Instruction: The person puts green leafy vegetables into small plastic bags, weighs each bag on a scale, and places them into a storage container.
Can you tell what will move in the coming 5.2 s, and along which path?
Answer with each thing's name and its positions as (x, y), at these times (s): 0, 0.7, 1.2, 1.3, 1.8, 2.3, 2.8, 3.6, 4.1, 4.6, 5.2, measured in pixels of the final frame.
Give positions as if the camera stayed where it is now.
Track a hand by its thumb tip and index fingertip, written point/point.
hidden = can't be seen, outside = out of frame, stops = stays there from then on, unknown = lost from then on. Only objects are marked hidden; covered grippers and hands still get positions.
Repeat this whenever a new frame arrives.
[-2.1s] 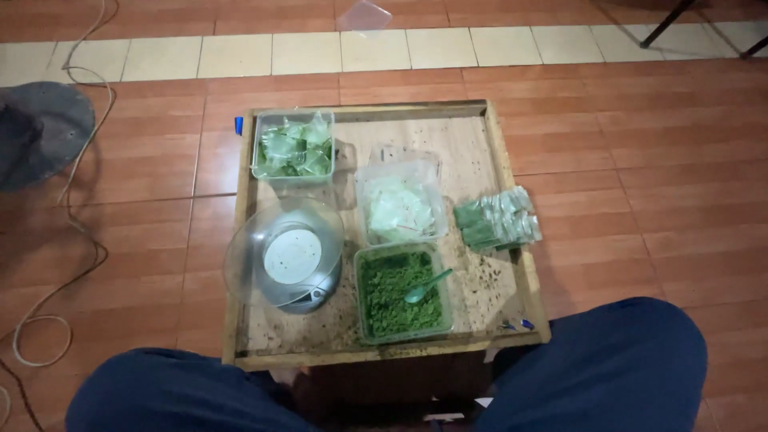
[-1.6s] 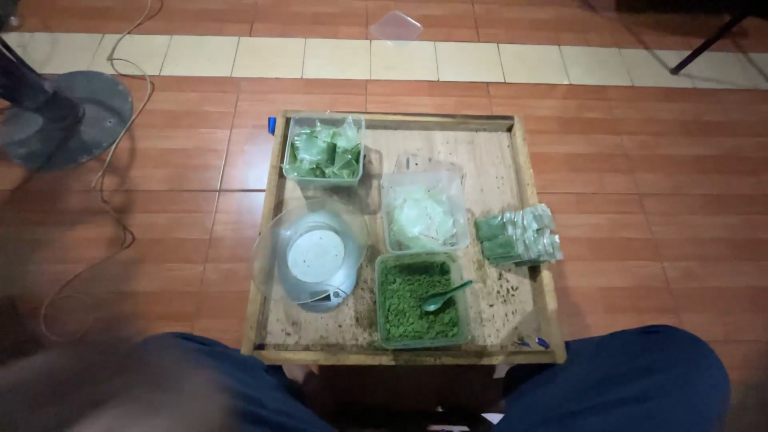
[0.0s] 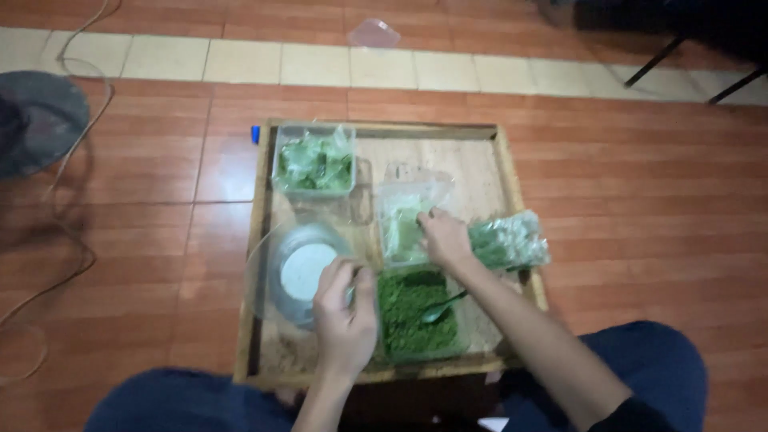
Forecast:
small clear plastic bag: hidden (431, 227) (432, 298) (435, 307) (446, 321) (454, 340) (440, 335) (435, 332) (441, 324) (446, 316) (450, 314)
left hand: (368, 276)/(371, 274) (367, 273)/(377, 278) (422, 297)/(403, 274) (421, 316)/(417, 308) (437, 332)/(425, 307) (443, 334)/(444, 331) (424, 332)/(424, 325) (428, 326)/(422, 329) (433, 319)/(437, 328) (440, 321)/(434, 325) (440, 324)/(420, 308)
right hand: (424, 243)/(426, 225) (424, 229)/(426, 225) (444, 294)/(439, 278) (449, 307)/(449, 291) (460, 315)/(462, 296) (471, 327)/(471, 302) (454, 330)/(452, 297) (442, 327)/(450, 300) (444, 320)/(449, 309) (453, 316)/(451, 311) (464, 310)/(463, 309)

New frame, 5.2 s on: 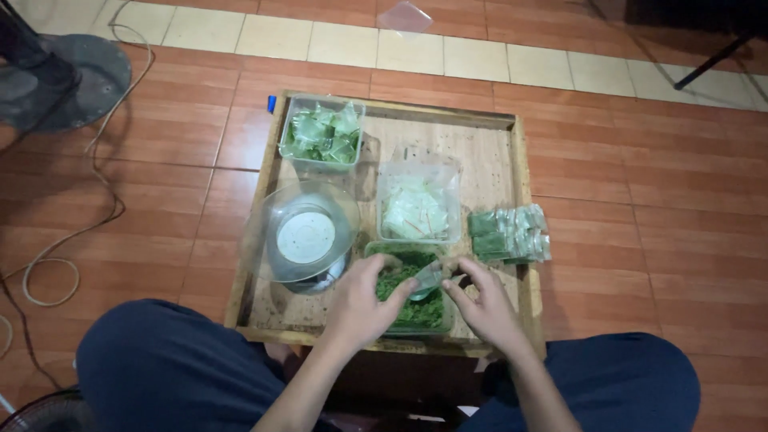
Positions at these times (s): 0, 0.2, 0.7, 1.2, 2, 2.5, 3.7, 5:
small clear plastic bag: (426, 278) (409, 290) (408, 284) (385, 259) (370, 255) (372, 252) (382, 257) (405, 292)
green plastic spoon: (427, 289) (429, 286) (434, 279) (424, 287) (400, 291) (406, 299) (410, 301) (453, 274)
left hand: (412, 284)/(397, 269) (425, 299)/(419, 283) (418, 288)/(415, 277) (389, 257)/(386, 253) (383, 249)/(377, 248) (386, 250)/(373, 249) (397, 257)/(380, 249) (412, 306)/(404, 274)
right hand: (441, 277)/(441, 276) (426, 298)/(424, 292) (450, 275)/(447, 269) (443, 279)/(438, 264) (400, 292)/(403, 293) (410, 306)/(407, 298) (408, 305)/(410, 304) (457, 276)/(459, 281)

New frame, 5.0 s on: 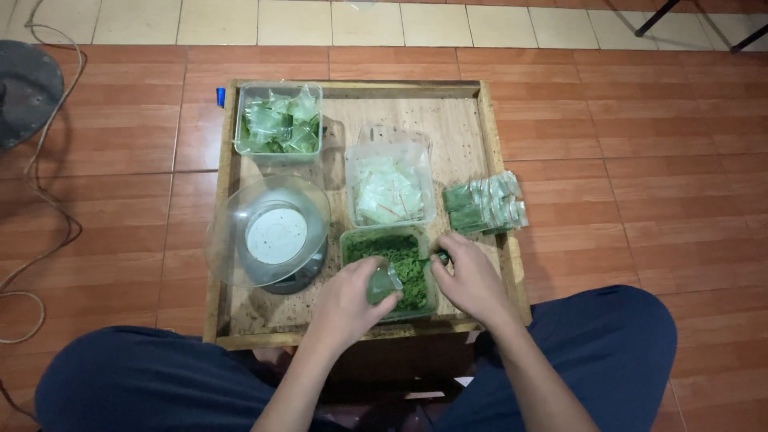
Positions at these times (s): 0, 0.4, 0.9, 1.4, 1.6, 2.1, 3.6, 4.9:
green plastic spoon: (432, 258) (424, 262) (417, 255) (434, 248) (429, 257) (412, 279) (426, 251) (416, 266)
left hand: (392, 296)/(381, 264) (403, 298)/(390, 266) (405, 296)/(386, 266) (401, 293)/(384, 266) (404, 282)/(387, 261) (400, 274)/(385, 255) (399, 291)/(382, 264) (398, 272)/(380, 265)
right hand: (435, 261)/(438, 264) (421, 268)/(427, 268) (419, 255)/(415, 247) (444, 240)/(438, 236) (435, 254)/(436, 251) (418, 283)/(415, 277) (432, 251)/(429, 252) (432, 264)/(430, 254)

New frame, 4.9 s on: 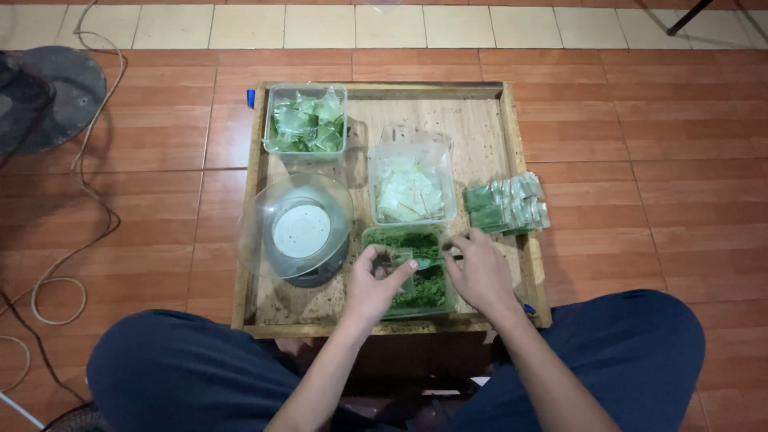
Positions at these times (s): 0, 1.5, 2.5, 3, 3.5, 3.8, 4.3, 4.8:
small clear plastic bag: (397, 263) (424, 257) (417, 260) (412, 263) (407, 264) (403, 261) (400, 257) (405, 253)
left hand: (417, 266)/(399, 259) (423, 282)/(421, 278) (427, 285)/(424, 271) (433, 296)/(421, 275) (429, 288)/(427, 276) (422, 276)/(423, 268) (420, 270)/(418, 264) (415, 266)/(410, 258)
right hand: (451, 260)/(448, 251) (428, 274)/(437, 241) (422, 265)/(427, 254) (420, 268)/(425, 253) (424, 267)/(423, 254) (435, 277)/(431, 256) (427, 281)/(426, 254) (432, 274)/(432, 252)

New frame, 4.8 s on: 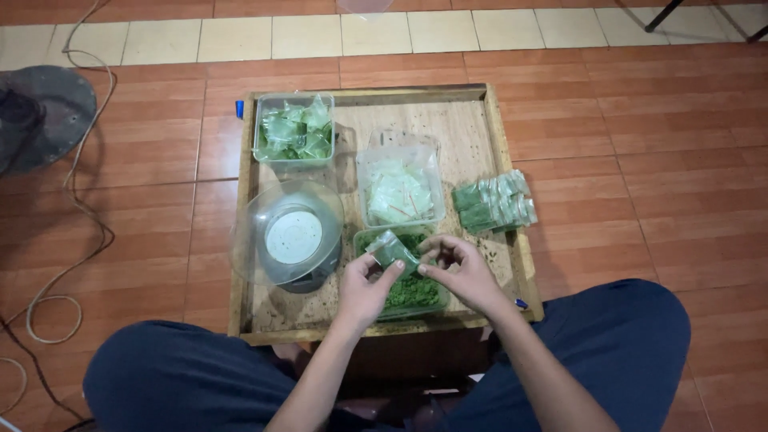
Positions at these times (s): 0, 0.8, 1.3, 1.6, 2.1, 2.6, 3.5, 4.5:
small clear plastic bag: (392, 253) (400, 251) (406, 254) (407, 254) (410, 260) (409, 271) (407, 277) (405, 277)
left hand: (403, 265)/(398, 258) (409, 277)/(401, 257) (410, 282)/(400, 249) (405, 283)/(399, 255) (407, 275)/(401, 273) (408, 272)/(402, 263) (403, 274)/(397, 273) (399, 273)/(395, 269)
right hand: (420, 273)/(419, 251) (416, 265)/(420, 245) (413, 276)/(417, 256) (406, 274)/(413, 251) (412, 272)/(417, 265) (414, 270)/(414, 262) (412, 268)/(412, 262) (413, 266)/(410, 269)

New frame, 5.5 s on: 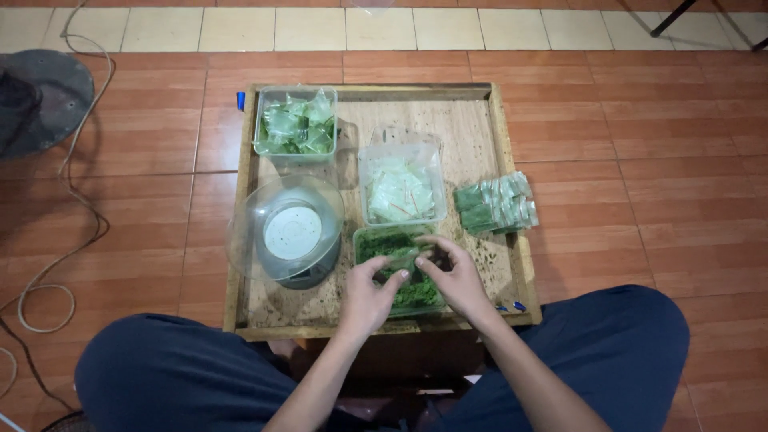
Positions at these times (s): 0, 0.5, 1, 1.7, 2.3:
left hand: (406, 275)/(399, 265) (400, 268)/(400, 261) (391, 262)/(389, 256) (391, 260)/(392, 255) (404, 264)/(397, 254)

